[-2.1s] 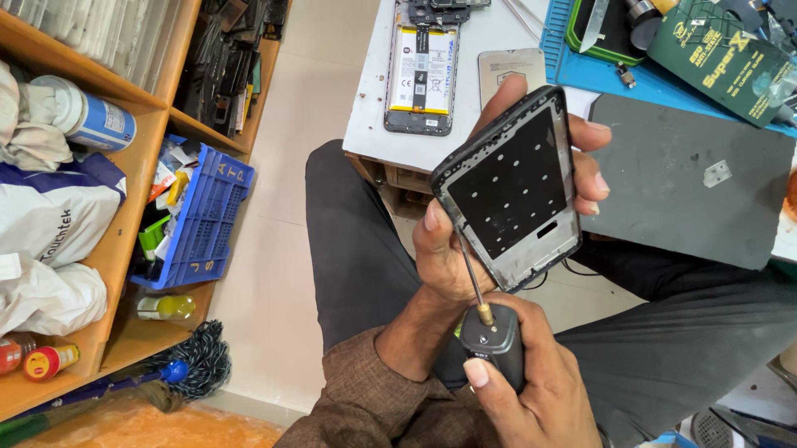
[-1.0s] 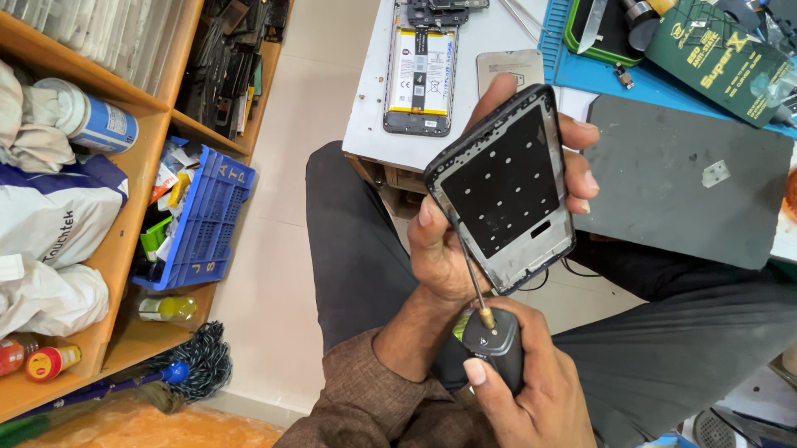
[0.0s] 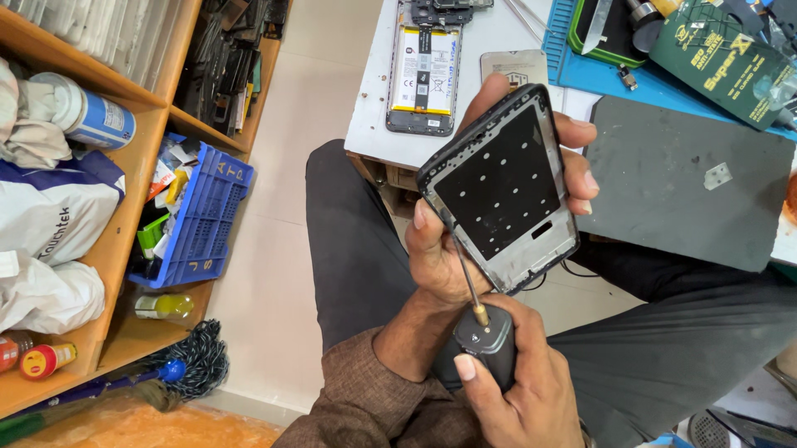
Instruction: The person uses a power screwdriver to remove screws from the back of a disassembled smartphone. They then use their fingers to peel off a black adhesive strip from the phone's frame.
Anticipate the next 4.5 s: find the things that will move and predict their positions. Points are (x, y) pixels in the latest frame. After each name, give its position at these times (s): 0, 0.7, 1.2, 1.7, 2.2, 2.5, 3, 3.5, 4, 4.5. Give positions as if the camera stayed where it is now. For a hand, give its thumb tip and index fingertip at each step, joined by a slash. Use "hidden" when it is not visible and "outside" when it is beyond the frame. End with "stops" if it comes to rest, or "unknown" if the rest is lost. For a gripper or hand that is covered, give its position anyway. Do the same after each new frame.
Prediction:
black smartphone frame: (501, 189) (506, 193) (503, 192) (505, 193) (505, 193) (507, 196) (515, 200) (515, 198) (537, 210) (542, 209)
black power screwdriver: (487, 346) (487, 345) (485, 342) (484, 341) (482, 340) (484, 339) (487, 338) (494, 357) (581, 307) (564, 313)
left hand: (414, 207)/(495, 104) (422, 210)/(504, 109) (421, 210)/(503, 108) (422, 212)/(504, 109) (422, 210)/(506, 113) (426, 217)/(511, 114) (433, 224)/(520, 123) (435, 188)/(516, 112) (483, 172)/(554, 118) (486, 168)/(565, 120)
right hand: (464, 355)/(488, 301) (464, 353)/(490, 302) (461, 351)/(488, 300) (458, 350)/(490, 298) (452, 345)/(489, 296) (453, 347)/(491, 296) (457, 347)/(498, 291) (474, 378)/(493, 311) (544, 308)/(592, 261) (525, 319)/(572, 265)

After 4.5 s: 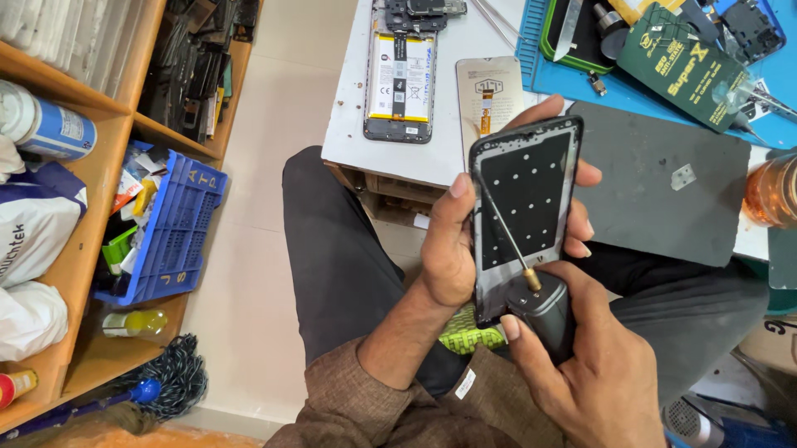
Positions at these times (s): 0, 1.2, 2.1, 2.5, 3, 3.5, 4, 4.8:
black smartphone frame: (521, 214) (494, 271) (646, 181) (713, 142) (651, 163) (639, 184) stops
black power screwdriver: (545, 314) (498, 341) (607, 256) (652, 222) (648, 229) (627, 246) (624, 248) (638, 256)
left hand: (463, 176)/(541, 124) (437, 230)/(497, 179) (559, 126)/(595, 123) (710, 61)/(766, 53) (631, 103)/(687, 74) (620, 123)/(678, 104) (612, 126)/(667, 99) (615, 130)/(674, 105)
right hand: (508, 321)/(553, 265) (507, 315)/(545, 262) (637, 213)/(672, 170) (632, 222)/(668, 185) (632, 211)/(638, 214) (607, 236)/(637, 219) (612, 236)/(633, 221) (643, 241)/(624, 231)

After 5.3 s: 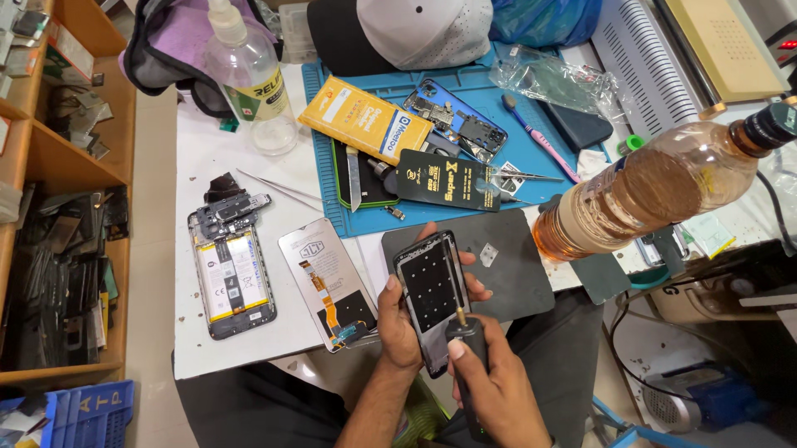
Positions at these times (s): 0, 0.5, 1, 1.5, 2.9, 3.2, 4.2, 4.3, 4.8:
black smartphone frame: (433, 300) (432, 297) (440, 296) (440, 295) (441, 295) (446, 292) stops
black power screwdriver: (467, 350) (497, 346) (500, 326) (499, 328) (512, 359) (519, 356) (523, 345) stops
left hand: (391, 275)/(432, 225) (379, 259)/(424, 216) (400, 252)/(441, 220) (398, 251)/(438, 220) (425, 238)/(445, 220) (448, 233)/(463, 229) (456, 233)/(467, 229) stops
right hand: (454, 343)/(455, 329) (487, 344)/(485, 325) (483, 325)/(504, 302) (483, 328)/(503, 306) (494, 361)/(511, 332) (503, 360)/(521, 329) (507, 353)/(521, 323) stops

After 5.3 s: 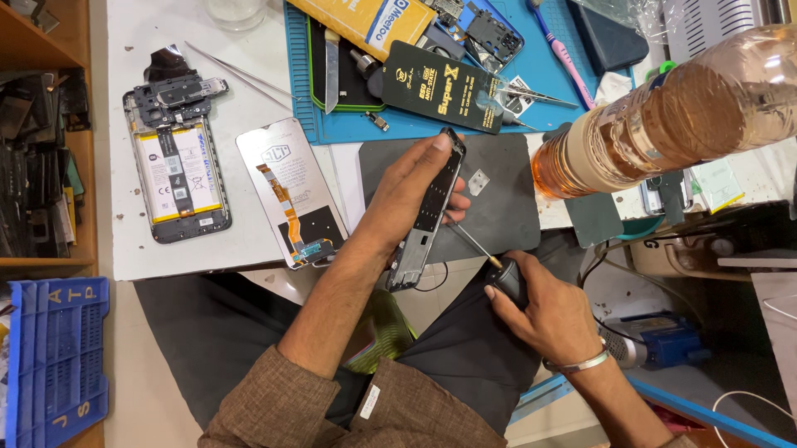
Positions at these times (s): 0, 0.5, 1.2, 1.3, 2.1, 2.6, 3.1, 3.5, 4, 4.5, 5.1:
black power screwdriver: (508, 283) (508, 288) (506, 299) (506, 301) (499, 320) (498, 323) (496, 331) (495, 337) (499, 328) (496, 335) (481, 355)
left hand: (440, 141)/(461, 141) (432, 136)/(460, 141) (427, 135)/(459, 140) (427, 135)/(459, 139) (423, 138)/(455, 142) (424, 134)/(458, 136) (423, 133)/(457, 133) (423, 132)/(458, 134) (427, 129)/(458, 137) (421, 126)/(456, 135) (394, 145)/(442, 122)
right hand: (490, 292)/(509, 257) (490, 297)/(508, 260) (487, 311)/(506, 272) (487, 313)/(505, 274) (480, 331)/(497, 292) (480, 335)/(498, 297) (479, 343)/(497, 305) (479, 349)/(497, 310) (480, 339)/(499, 301) (479, 348)/(497, 309) (463, 366)/(477, 329)

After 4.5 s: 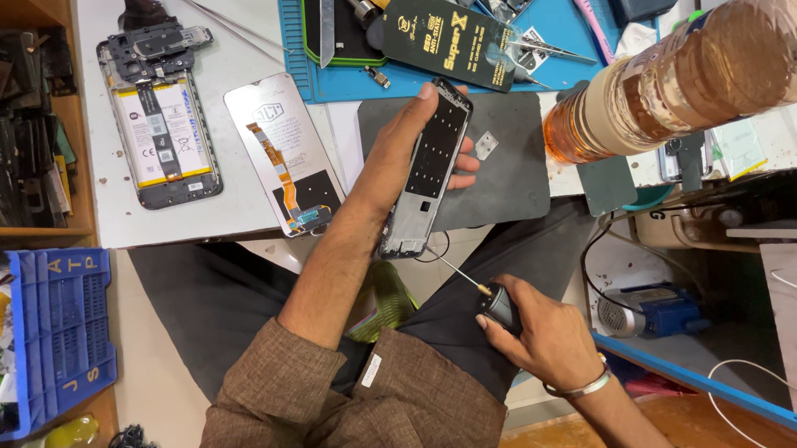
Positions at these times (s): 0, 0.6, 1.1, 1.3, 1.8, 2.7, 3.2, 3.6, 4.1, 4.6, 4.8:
black smartphone frame: (428, 171) (426, 171) (422, 174) (419, 173) (411, 168) (404, 170) (409, 169) stops
black power screwdriver: (499, 307) (484, 327) (458, 343) (461, 341) (451, 348) (422, 321) (421, 287) (421, 266) (421, 245) (438, 249) (451, 245)
left hand: (426, 81)/(463, 95) (396, 102)/(449, 79) (382, 114)/(435, 78) (378, 115)/(432, 76) (357, 122)/(413, 79) (339, 125)/(402, 79) (338, 126)/(415, 78) (345, 119)/(422, 78) stops
right hand: (482, 321)/(501, 281) (466, 338)/(480, 302) (442, 351)/(456, 316) (445, 348)/(457, 317) (436, 353)/(447, 323) (409, 326)/(416, 296) (408, 294)/(420, 262) (404, 269)/(418, 242) (404, 246)/(418, 226) (426, 240)/(427, 226) (439, 233)/(439, 220)

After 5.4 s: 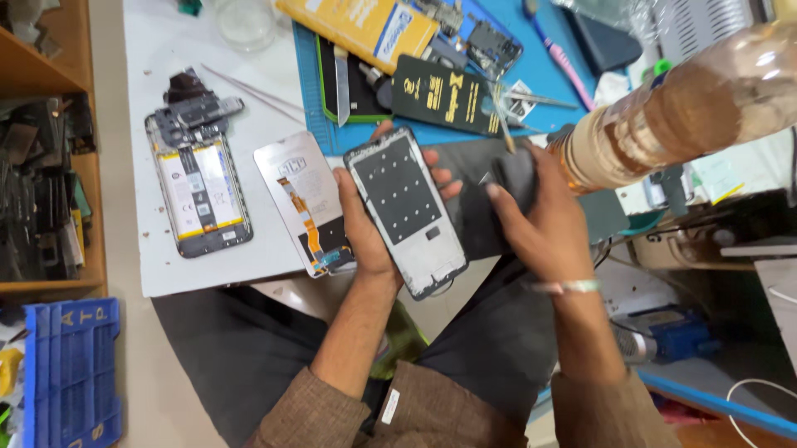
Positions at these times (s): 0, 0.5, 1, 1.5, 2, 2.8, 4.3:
black smartphone frame: (405, 213) (384, 305) (384, 287) (396, 296) (397, 303) (392, 308) (402, 297)
black power screwdriver: (516, 184) (449, 123) (442, 133) stops
small metal blade: hidden hidden (484, 187) hidden hidden (406, 281) hidden
left hand: (334, 173)/(386, 126) (283, 260)/(375, 192) (292, 237)/(368, 179) (311, 242)/(385, 187) (336, 281)/(392, 218) (338, 299)/(408, 217) (348, 323)/(428, 236)
right hand: (495, 186)/(526, 140) (438, 151)/(428, 87) (482, 195)/(500, 181) (471, 343)/(468, 326) (407, 287)/(410, 265) (395, 283)/(410, 283) (398, 314)/(414, 313)

